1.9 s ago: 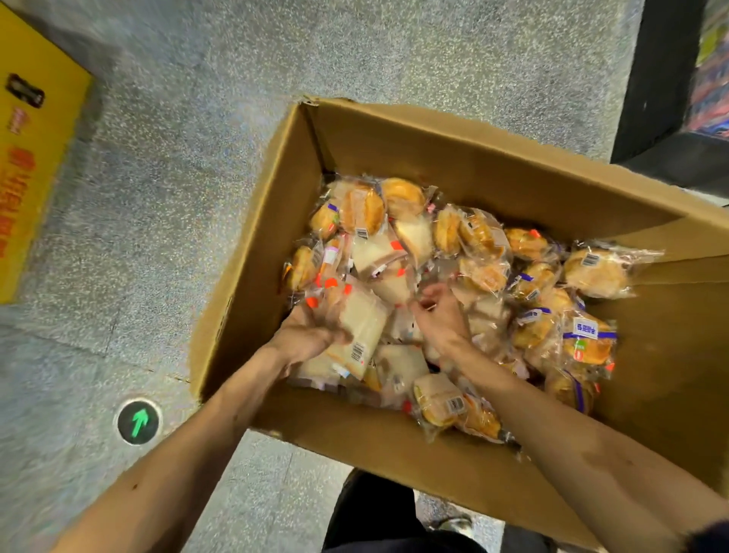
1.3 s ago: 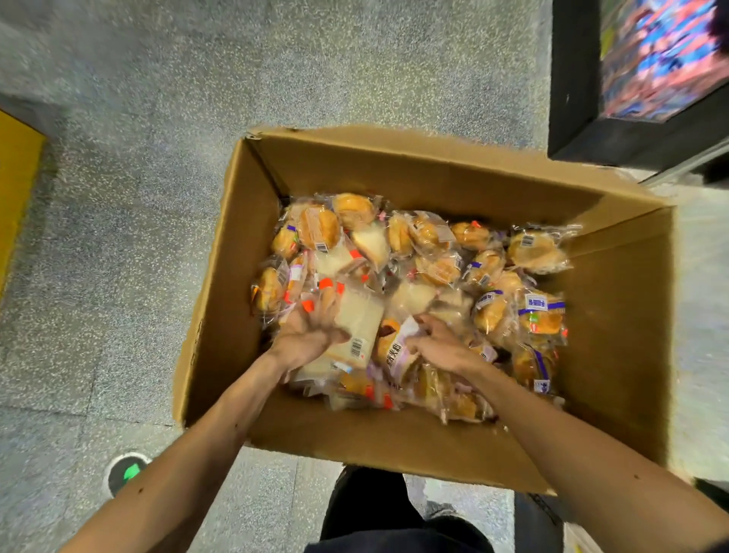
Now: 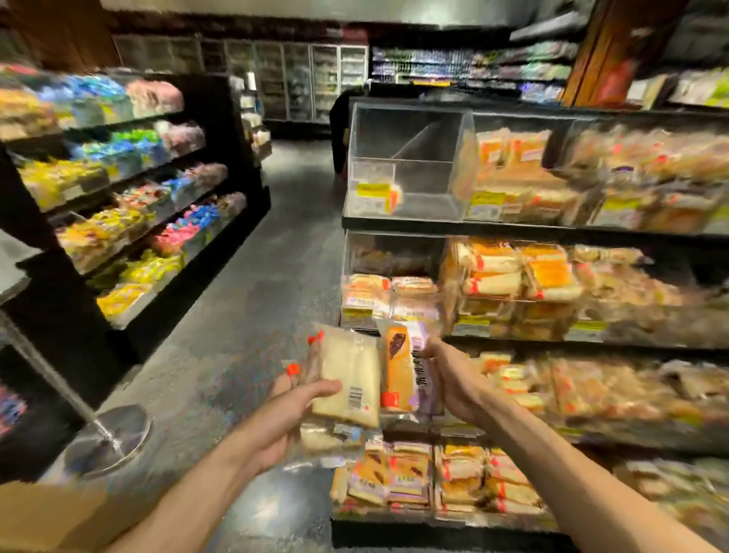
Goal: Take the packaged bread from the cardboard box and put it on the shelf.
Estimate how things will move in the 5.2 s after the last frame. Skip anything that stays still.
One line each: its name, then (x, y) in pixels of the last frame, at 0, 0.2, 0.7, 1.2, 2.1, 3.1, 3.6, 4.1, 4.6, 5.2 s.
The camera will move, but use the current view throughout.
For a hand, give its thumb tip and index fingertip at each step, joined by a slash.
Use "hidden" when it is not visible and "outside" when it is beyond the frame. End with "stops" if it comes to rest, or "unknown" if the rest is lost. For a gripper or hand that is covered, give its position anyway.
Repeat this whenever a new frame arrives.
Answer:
purple-label sandwich bread packet: (408, 369) (422, 352) (417, 267) (414, 290) hidden (410, 267) stops
blue-label sandwich bread packet: (349, 376) (369, 348) (355, 268) (372, 263) (391, 258) (447, 121) (424, 177) (423, 198) stops
purple-label sandwich bread packet: (325, 405) (345, 368) (338, 257) (355, 251) (373, 269) (388, 147) (385, 110) (386, 118) (388, 115) (414, 219)
purple-label sandwich bread packet: (319, 439) (342, 394) (324, 279) (342, 271) (366, 277) (370, 179) (368, 141) (370, 145) (370, 143) (382, 234)
left hand: (344, 392)/(325, 378) (367, 355)/(345, 336) (350, 268)/(343, 261) (365, 261)/(359, 254) (387, 247)/(374, 257) (385, 142)/(389, 158) (388, 101)/(388, 122) (388, 109)/(388, 129) (387, 108)/(390, 122) (389, 222)/(395, 224)
right hand: (419, 351)/(411, 362) (439, 336)/(432, 342) (423, 255)/(434, 253) (420, 289)/(423, 289) (398, 248)/(399, 252) (452, 123)/(448, 113) (433, 166)/(425, 164) (424, 201)/(425, 194) (410, 163)/(411, 167) (420, 220)/(418, 225)

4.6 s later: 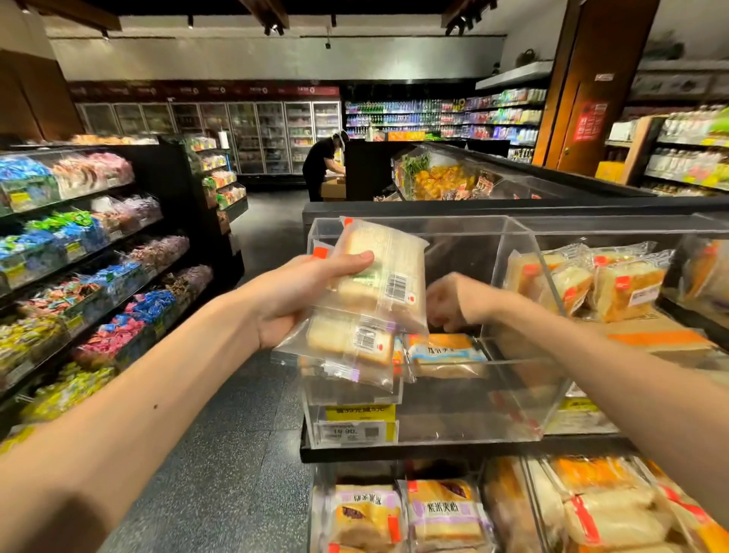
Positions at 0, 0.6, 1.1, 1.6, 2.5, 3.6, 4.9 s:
purple-label sandwich bread packet: (379, 275) (460, 507) (483, 538) (460, 516) (448, 504) hidden hidden
purple-label sandwich bread packet: (344, 341) outside (362, 521) (357, 511) (355, 504) hidden hidden
left hand: (376, 266)/(384, 284) outside/(419, 529) outside/(406, 525) (422, 500)/(413, 496) (433, 501)/(408, 457) unknown
right hand: (421, 317)/(424, 326) (482, 540)/(465, 498) (498, 552)/(498, 531) (478, 551)/(472, 510) (456, 536)/(460, 506) unknown

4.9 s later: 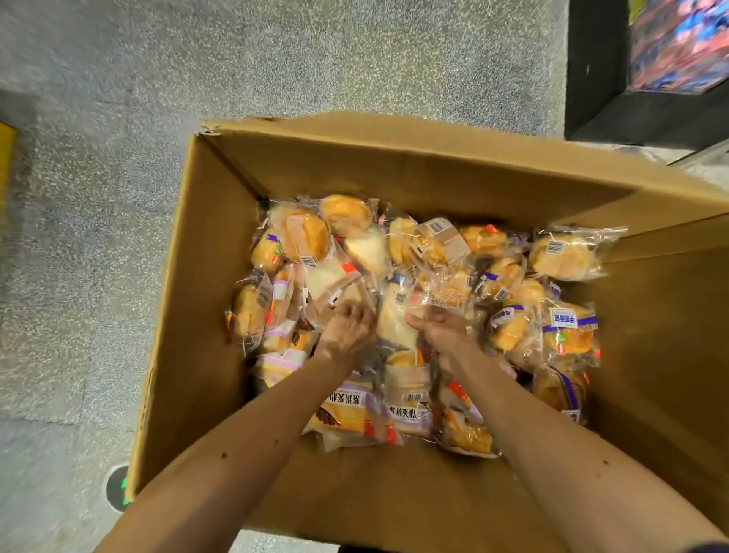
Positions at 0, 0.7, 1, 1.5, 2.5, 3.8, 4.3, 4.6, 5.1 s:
blue-label sandwich bread packet: (399, 314) (474, 377) (698, 544) hidden hidden hidden hidden hidden hidden
blue-label sandwich bread packet: (342, 302) (382, 366) (569, 484) hidden hidden hidden hidden hidden hidden
blue-label sandwich bread packet: hidden (347, 375) (469, 470) outside hidden hidden hidden hidden hidden
left hand: (361, 333)/(363, 308) (384, 358)/(357, 311) (582, 486)/(518, 427) unknown
right hand: (400, 317)/(420, 320) (478, 377)/(477, 351) (654, 527)/(665, 483) unknown

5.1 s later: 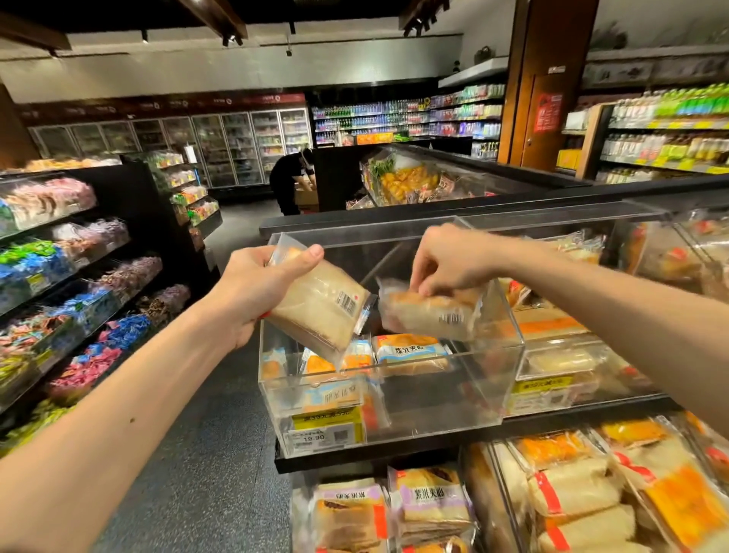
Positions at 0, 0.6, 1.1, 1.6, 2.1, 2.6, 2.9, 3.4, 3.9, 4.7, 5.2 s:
blue-label sandwich bread packet: (429, 311) (432, 395) (427, 392) stops
blue-label sandwich bread packet: (319, 303) (338, 304) (353, 273) (353, 316) (337, 349) stops
left hand: (323, 247)/(314, 261) (335, 252)/(331, 267) (342, 263)/(343, 236) (324, 318)/(346, 314) (295, 364)/(318, 346) (291, 339)/(284, 348) outside unknown
right hand: (419, 296)/(409, 293) (395, 404)/(416, 398) (383, 302)/(382, 340) (361, 321)/(367, 323) (351, 348)/(375, 350) (329, 347)/(330, 345) outside unknown

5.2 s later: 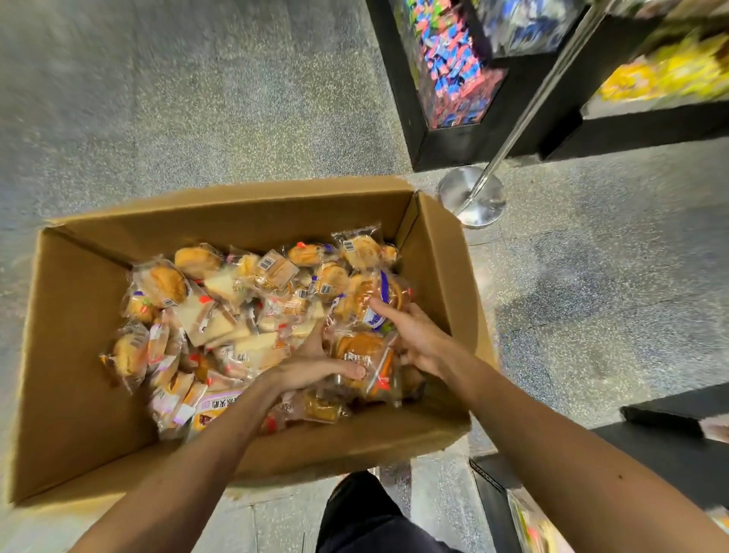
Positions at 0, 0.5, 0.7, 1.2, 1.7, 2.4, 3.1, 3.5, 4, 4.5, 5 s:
blue-striped round bun packet: (378, 299) outside outside hidden hidden hidden hidden hidden hidden hidden hidden
orange-striped round bun packet: (364, 363) (562, 446) outside hidden hidden hidden hidden hidden hidden hidden hidden
left hand: (373, 371)/(329, 316) (593, 528)/(521, 330) outside unknown
right hand: (366, 301)/(381, 307) (725, 413)/outside outside unknown

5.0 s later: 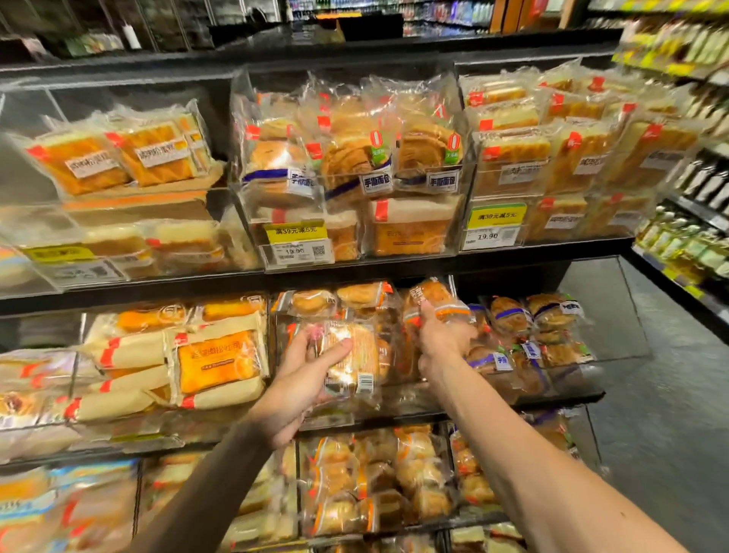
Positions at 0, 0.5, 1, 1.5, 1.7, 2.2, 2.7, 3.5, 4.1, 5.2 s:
orange-striped round bun packet: (433, 306) (422, 302) (419, 298) (418, 298) (417, 298) (416, 299) (416, 299) (416, 299) hidden hidden
blue-striped round bun packet: (349, 356) (334, 348) (343, 343) (372, 324) (391, 337) (472, 358) (575, 326) (573, 321) hidden hidden
left hand: (348, 337)/(315, 314) (335, 324)/(317, 300) (342, 318)/(317, 296) (382, 349)/(377, 296) (395, 381)/(382, 305) (455, 377)/(461, 336) (574, 345)/(568, 312) (568, 339)/(563, 331) (107, 514)/(73, 488) unknown
right hand: (422, 300)/(456, 325) (409, 296)/(412, 307) (397, 294)/(411, 307) (400, 286)/(378, 330) (400, 330)/(401, 333) (489, 357)/(486, 359) (588, 315)/(601, 305) (579, 322)/(579, 319) (190, 492)/(171, 436) unknown

